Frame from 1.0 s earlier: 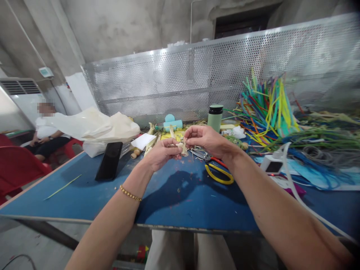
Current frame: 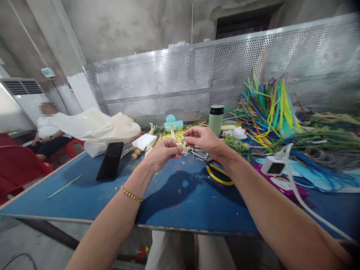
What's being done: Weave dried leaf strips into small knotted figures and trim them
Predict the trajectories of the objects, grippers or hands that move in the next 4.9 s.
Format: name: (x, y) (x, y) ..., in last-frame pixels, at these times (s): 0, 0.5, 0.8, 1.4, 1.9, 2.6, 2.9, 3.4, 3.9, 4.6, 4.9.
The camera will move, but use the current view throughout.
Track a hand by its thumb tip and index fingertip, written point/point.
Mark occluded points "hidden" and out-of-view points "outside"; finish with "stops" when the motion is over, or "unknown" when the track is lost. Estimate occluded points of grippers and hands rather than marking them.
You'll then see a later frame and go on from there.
small pale woven leaf figure: (183, 148) (182, 148) (182, 148) (181, 144) (176, 137) (176, 139) (176, 139) (178, 139) (179, 141) (184, 146) (184, 147)
left hand: (185, 150)/(178, 148) (183, 149)/(177, 147) (185, 147)/(182, 148) (182, 142)/(177, 145) (176, 135)/(173, 138) (173, 134)/(171, 139) (173, 135)/(171, 139) (176, 136)/(177, 137) (179, 139)/(178, 140) (184, 142)/(182, 144) (186, 143)/(183, 146)
right hand: (183, 140)/(185, 138) (182, 145)/(182, 145) (184, 147)/(183, 146) (183, 141)/(184, 142) (176, 141)/(182, 147) (179, 142)/(184, 145) stops

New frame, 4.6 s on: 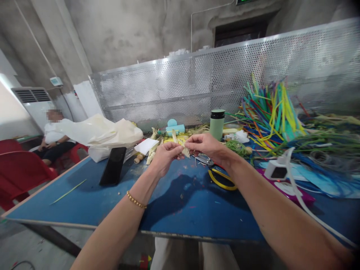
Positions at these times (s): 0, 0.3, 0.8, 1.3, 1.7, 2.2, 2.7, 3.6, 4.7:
small pale woven leaf figure: (185, 151) (185, 152) (187, 152) (186, 149) (184, 147) (185, 147) (185, 146) (181, 143) (180, 146)

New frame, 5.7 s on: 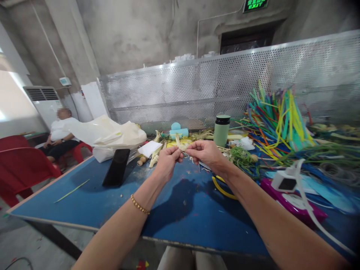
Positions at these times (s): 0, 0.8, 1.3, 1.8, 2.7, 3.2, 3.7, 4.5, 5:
small pale woven leaf figure: (183, 149) (185, 150) (184, 153) (182, 150) (187, 153) (188, 165) (189, 163) (185, 157) (187, 154)
left hand: (184, 150)/(182, 156) (186, 150)/(184, 154) (184, 150)/(181, 154) (183, 149)/(179, 154) (188, 153)/(184, 160) (195, 166)/(192, 169) (191, 159)/(188, 165) (188, 153)/(184, 160) (188, 155)/(184, 156)

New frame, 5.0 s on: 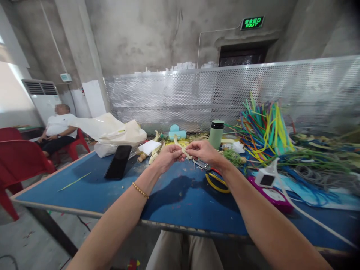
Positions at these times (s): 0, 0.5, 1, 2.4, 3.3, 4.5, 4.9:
right hand: (186, 152)/(187, 154) (187, 151)/(187, 152) (184, 150)/(185, 151) (181, 149)/(182, 149) (182, 149)/(183, 150) (184, 149)/(187, 141) (184, 148)/(186, 143)

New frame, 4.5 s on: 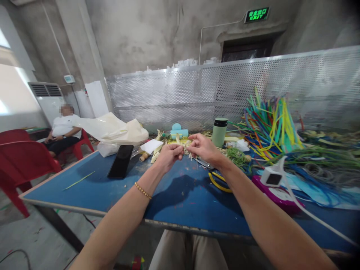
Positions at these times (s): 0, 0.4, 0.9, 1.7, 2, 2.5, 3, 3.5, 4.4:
small pale woven leaf figure: (186, 149) (186, 149) (188, 150) (189, 150) (190, 156) (190, 158) (191, 158) (188, 152) (187, 149)
left hand: (186, 147)/(183, 153) (186, 146)/(182, 152) (189, 150)/(185, 153) (189, 151)/(186, 154) (191, 155)/(190, 158) (193, 153)/(189, 157) (193, 154)/(192, 157) (189, 150)/(186, 149) (187, 148)/(184, 151)
right hand: (186, 148)/(188, 140) (186, 147)/(188, 141) (187, 144)/(192, 149) (190, 144)/(192, 146) (187, 146)/(188, 150) (186, 146)/(189, 150) (186, 145)/(190, 149) (185, 147)/(188, 153) (186, 147)/(187, 148)

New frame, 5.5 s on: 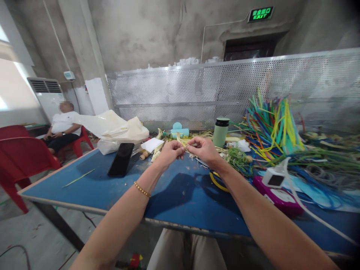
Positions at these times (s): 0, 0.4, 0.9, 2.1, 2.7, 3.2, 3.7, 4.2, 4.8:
left hand: (187, 149)/(184, 151) (190, 149)/(187, 154) (191, 148)/(187, 153) (191, 149)/(188, 154) (189, 148)/(186, 153) (189, 147)/(187, 151) (189, 144)/(187, 149) (192, 147)/(191, 149) (193, 148)/(192, 152)
right hand: (186, 147)/(188, 147) (188, 148)/(187, 145) (190, 145)/(191, 148) (192, 140)/(194, 143) (187, 148)/(189, 149) (188, 148)/(189, 149) (189, 139)/(193, 149) (189, 141)/(194, 146) (189, 141)/(195, 145)

